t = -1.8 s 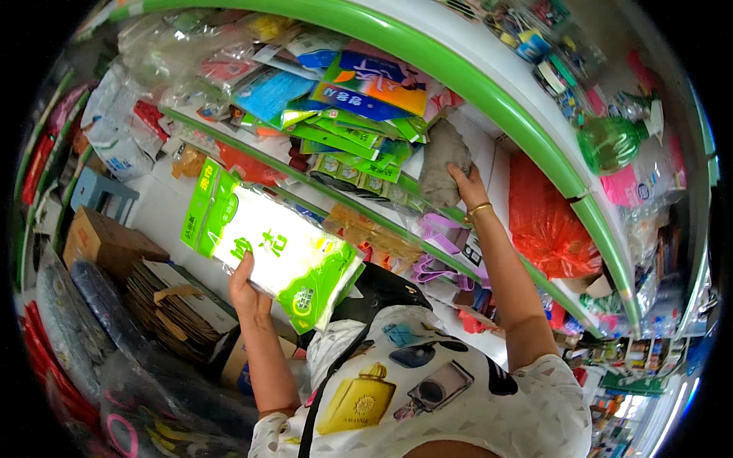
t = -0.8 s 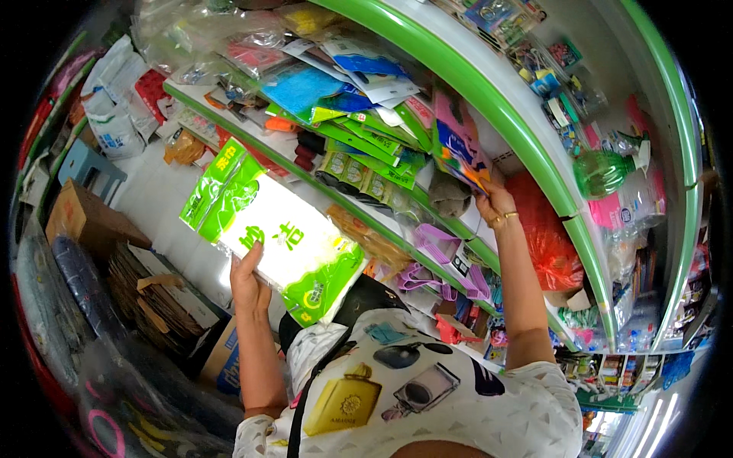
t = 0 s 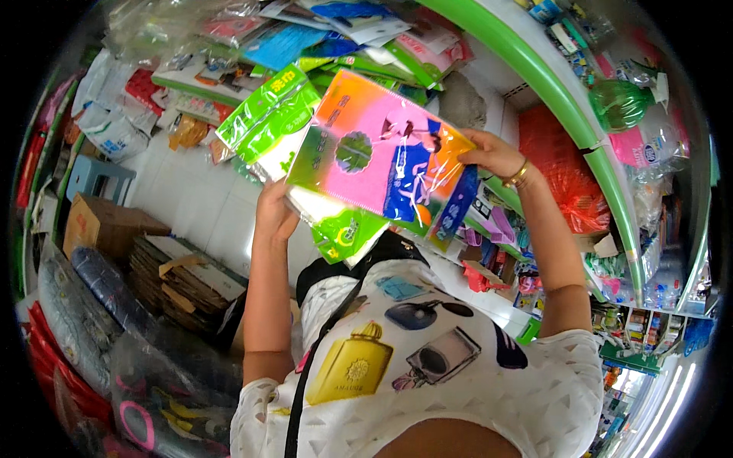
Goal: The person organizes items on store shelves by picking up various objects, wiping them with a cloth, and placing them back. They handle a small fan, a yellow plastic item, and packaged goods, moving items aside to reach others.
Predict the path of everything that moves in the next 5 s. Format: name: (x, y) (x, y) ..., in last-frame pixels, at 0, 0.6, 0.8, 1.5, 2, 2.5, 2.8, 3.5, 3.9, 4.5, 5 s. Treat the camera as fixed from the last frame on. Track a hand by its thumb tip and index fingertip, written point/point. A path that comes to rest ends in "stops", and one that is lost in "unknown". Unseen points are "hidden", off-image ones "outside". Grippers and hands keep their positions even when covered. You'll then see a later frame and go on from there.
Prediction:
green and white cloth packets: (286, 155) (284, 121) (287, 125) (270, 109) (289, 100) (290, 184) (276, 196) (278, 187) (274, 175) (311, 175) (341, 159)
grey wiping cloth: (460, 103) (460, 103) (460, 103) (460, 103) (460, 103) (460, 103) (460, 103) (514, 108) (541, 152) (382, 173) hidden
pink, orange and blue packet: (384, 155) (362, 173) (369, 173) (369, 148) (392, 128) (495, 130) (489, 122) (498, 125) stops
left hand: (291, 174)/(301, 158) (302, 183)/(305, 172) (312, 194)/(309, 179) (305, 179)/(304, 166) (339, 161)/(334, 145) (281, 187)/(278, 177) (262, 201)/(261, 191) (266, 190)/(266, 181) (260, 176)/(266, 164) (318, 148)/(335, 127) (344, 147)/(352, 135)
right hand: (459, 161)/(444, 141) (431, 139)/(422, 114) (435, 121)/(433, 107) (495, 102)/(489, 92) (431, 166)/(432, 149) (541, 118)/(545, 111) (522, 109)/(526, 102) (445, 123)/(474, 91) (479, 148)/(480, 126) (418, 168)/(425, 133) (463, 143)/(478, 135)

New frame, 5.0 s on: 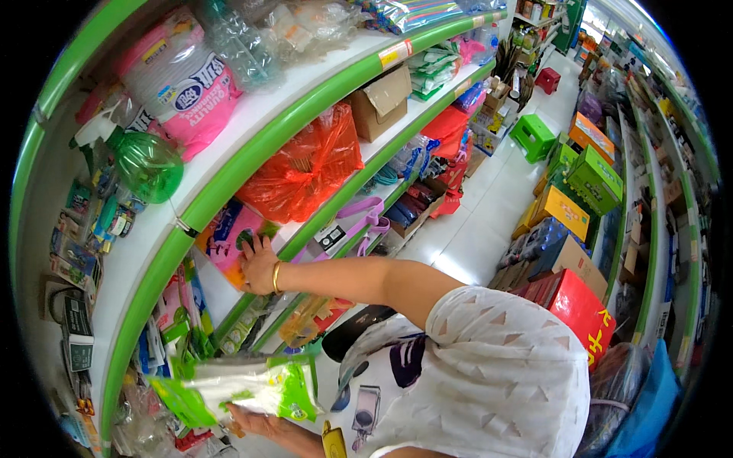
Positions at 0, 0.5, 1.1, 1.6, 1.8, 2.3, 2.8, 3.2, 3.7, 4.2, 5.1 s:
green and white cloth packets: (240, 389) (302, 317) (336, 285) (318, 307) (288, 340) (97, 322) (104, 228) (107, 280) (103, 291) stops
grey wiping cloth: hidden hidden hidden (313, 368) (307, 384) (259, 433) (247, 455) (229, 446) (247, 446) (225, 452) (249, 383)
left hand: (225, 399)/(224, 381) (292, 324)/(283, 313) (301, 332)/(313, 301) (288, 384)/(282, 358) (282, 397)/(276, 374) (256, 446)/(246, 429) outside/(235, 446) (223, 449)/(217, 434) (243, 452)/(238, 437) outside/(212, 444) (248, 405)/(213, 374)
right hand: (244, 285)/(245, 255) (316, 279)/(308, 279) (361, 261)/(338, 253) (335, 286)/(298, 263) (310, 318)/(264, 294) (64, 312)/(49, 294) (85, 232)/(82, 222) (70, 305)/(60, 300) outside/(84, 425) unknown

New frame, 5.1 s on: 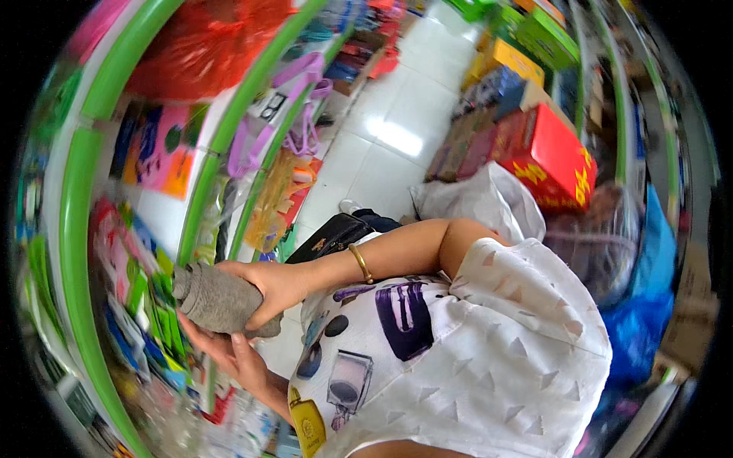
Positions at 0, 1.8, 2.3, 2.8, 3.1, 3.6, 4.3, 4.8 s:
pink packet with green header: (114, 254) (114, 254) (114, 254) (114, 254) (116, 243) (130, 216) (145, 236) (190, 242)
left hand: (234, 334)/(180, 310) (231, 250)/(227, 233) (202, 317)/(193, 308) (126, 295)/(109, 299) (115, 252)/(95, 247) (105, 256)/(91, 255) (141, 225)/(127, 220) (187, 209)/(187, 200)
right hand: (254, 331)/(208, 277) (494, 86)/(493, 66) (199, 144)/(185, 116) (140, 197)/(146, 183) (124, 214)/(130, 204) (152, 161)/(144, 148) (218, 149)/(197, 130) (233, 155)/(226, 151)

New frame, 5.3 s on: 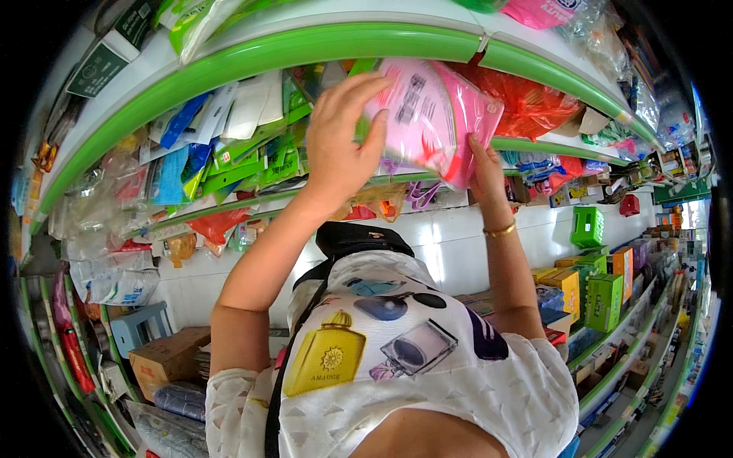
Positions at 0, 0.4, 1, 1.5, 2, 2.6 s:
pink packet with green header: (429, 120) (391, 85) (393, 89) (388, 93) (410, 86) (390, 97)
left hand: (383, 116)/(386, 86) (359, 98)/(345, 94) (357, 86)/(345, 78) (356, 87)/(351, 83) (367, 62)/(367, 61) (363, 72)/(342, 54)
right hand: (467, 135)/(459, 133) (411, 99)/(399, 93) (428, 168)/(417, 159) (445, 179)/(434, 170) (452, 148)/(444, 137) (442, 147)/(444, 122)

